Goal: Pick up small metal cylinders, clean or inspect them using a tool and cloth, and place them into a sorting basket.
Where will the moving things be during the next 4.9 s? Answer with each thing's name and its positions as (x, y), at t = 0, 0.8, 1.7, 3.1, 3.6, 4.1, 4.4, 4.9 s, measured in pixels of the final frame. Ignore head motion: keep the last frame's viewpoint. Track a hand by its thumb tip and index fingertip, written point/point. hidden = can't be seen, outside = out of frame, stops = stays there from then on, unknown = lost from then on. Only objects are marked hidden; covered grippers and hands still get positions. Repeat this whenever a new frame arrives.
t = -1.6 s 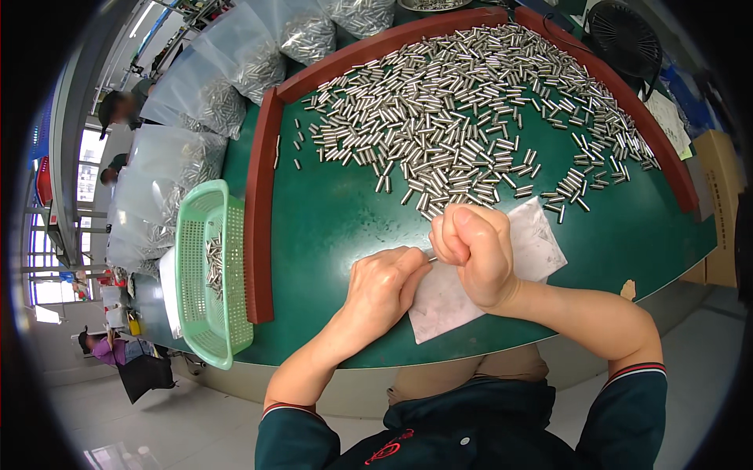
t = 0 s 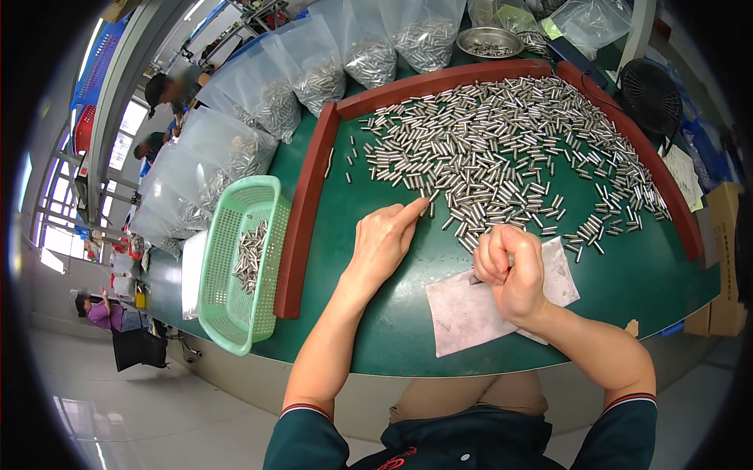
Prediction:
small metal cylinder: (433, 196) (427, 269) hidden hidden hidden hidden hidden hidden
small metal cylinder: (432, 209) (432, 209) (382, 215) (469, 285) (476, 287) (476, 285) (478, 285) (472, 283)
left hand: (408, 221)/(417, 205) (422, 279)/(422, 267) (371, 216)/(362, 213) (453, 297)/(446, 290) (452, 297)/(444, 294) (453, 297)/(445, 294) (454, 299)/(446, 295) (458, 299)/(451, 290)

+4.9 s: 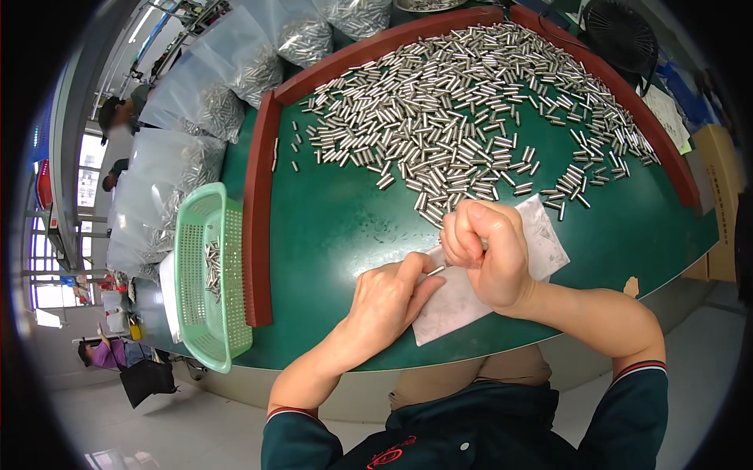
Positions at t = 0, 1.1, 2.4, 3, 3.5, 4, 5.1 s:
small metal cylinder: hidden hidden (400, 210) (398, 210) (441, 264) stops
left hand: (432, 282)/(422, 273) (207, 221)/(217, 217) (394, 213)/(400, 205) (392, 214)/(403, 210) (431, 267)/(429, 264) (430, 270)/(428, 268) (430, 266)/(424, 260)

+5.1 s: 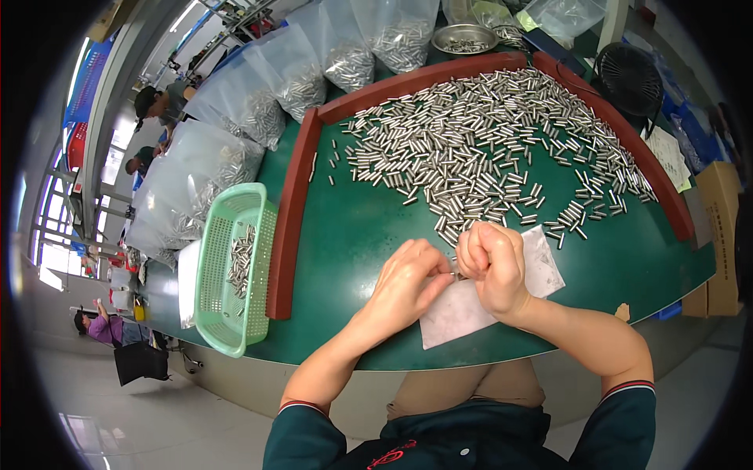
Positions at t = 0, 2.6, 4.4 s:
small metal cylinder: (409, 201) (403, 194) (453, 282)
left hand: (442, 276)/(436, 269) (395, 201)/(392, 192) (442, 291)/(435, 289)

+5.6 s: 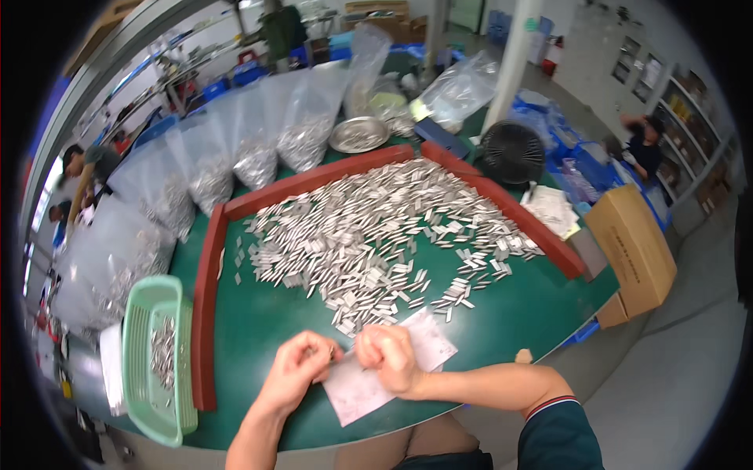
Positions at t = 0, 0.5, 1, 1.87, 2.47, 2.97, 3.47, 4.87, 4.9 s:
small metal hand tool: (352, 355) (361, 363) stops
small metal cylinder: hidden hidden hidden hidden (322, 317) (338, 340) (355, 362) (330, 337) (328, 335)
left hand: (326, 352)/(325, 354) (288, 308)/(301, 324) (309, 301)/(312, 286) (297, 315)/(288, 314) (314, 318)/(325, 316) (328, 332)/(330, 333) (351, 368)/(338, 365) (323, 332)/(333, 327) (322, 330)/(333, 325)
right hand: (370, 334)/(375, 359) (376, 322)/(389, 350) (370, 326)/(382, 354) (370, 318)/(382, 347) (376, 314)/(386, 341) (376, 314)/(387, 343) (382, 313)/(388, 346) (373, 323)/(384, 351) (372, 322)/(384, 351)

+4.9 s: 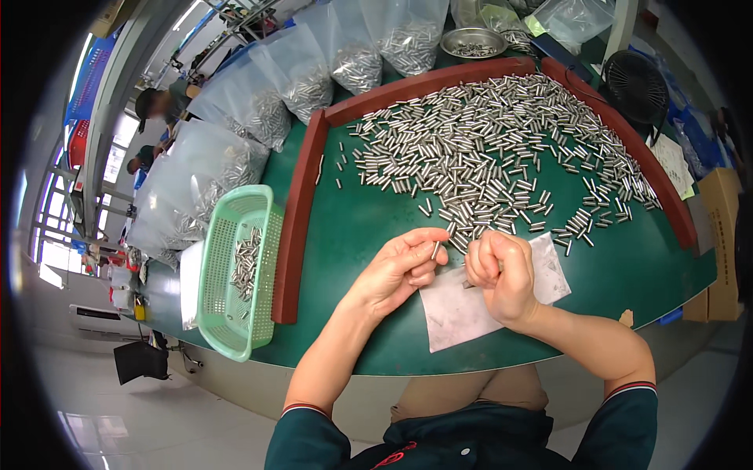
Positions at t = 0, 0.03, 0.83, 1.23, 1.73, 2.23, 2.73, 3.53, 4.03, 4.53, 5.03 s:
small metal cylinder: (425, 211) (425, 211) (419, 212) (462, 278) (463, 279) (461, 278) hidden hidden hidden hidden hidden
small metal cylinder: (428, 204) (428, 204) (428, 204) (428, 204) (428, 204) (428, 204) (428, 204) (428, 204) (435, 227) (459, 277) (459, 276)
left hand: (429, 243)/(441, 239) (427, 242)/(440, 237) (412, 217)/(410, 210) (450, 284)/(444, 283) (450, 284)/(445, 284) (451, 286)/(445, 287) (441, 265)/(439, 266) (418, 213)/(416, 207) (422, 236)/(419, 233) (444, 282)/(440, 281) (445, 283)/(441, 281)
right hand: (489, 238)/(495, 274) (488, 237)/(495, 273) (486, 234)/(493, 269) (505, 222)/(505, 261) (499, 228)/(504, 264) (488, 243)/(492, 279) (491, 233)/(495, 269) (491, 231)/(498, 265) (493, 227)/(499, 265) (500, 229)/(502, 265) (494, 231)/(498, 268)

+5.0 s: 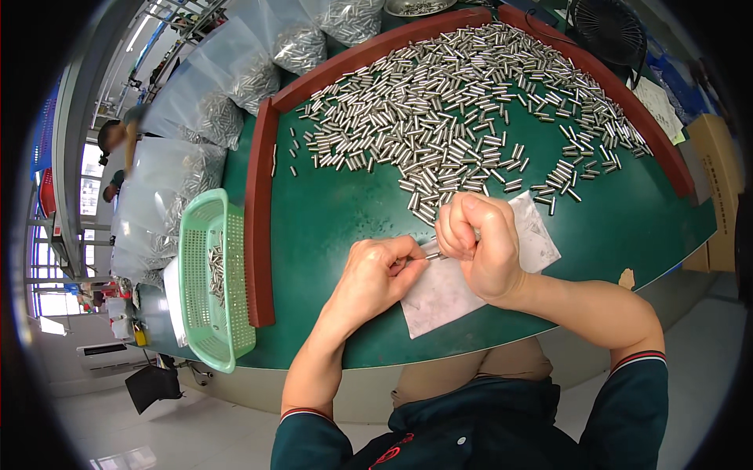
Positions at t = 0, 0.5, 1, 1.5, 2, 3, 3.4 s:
small metal cylinder: (431, 256) (383, 220) hidden hidden hidden hidden hidden
small metal cylinder: hidden hidden hidden (376, 187) (391, 221) hidden hidden
left hand: (419, 264)/(414, 263) (386, 222)/(388, 228) (357, 181)/(356, 194) (367, 193)/(360, 193) (382, 226)/(378, 225) (370, 203)/(378, 215) (403, 211)/(405, 201)

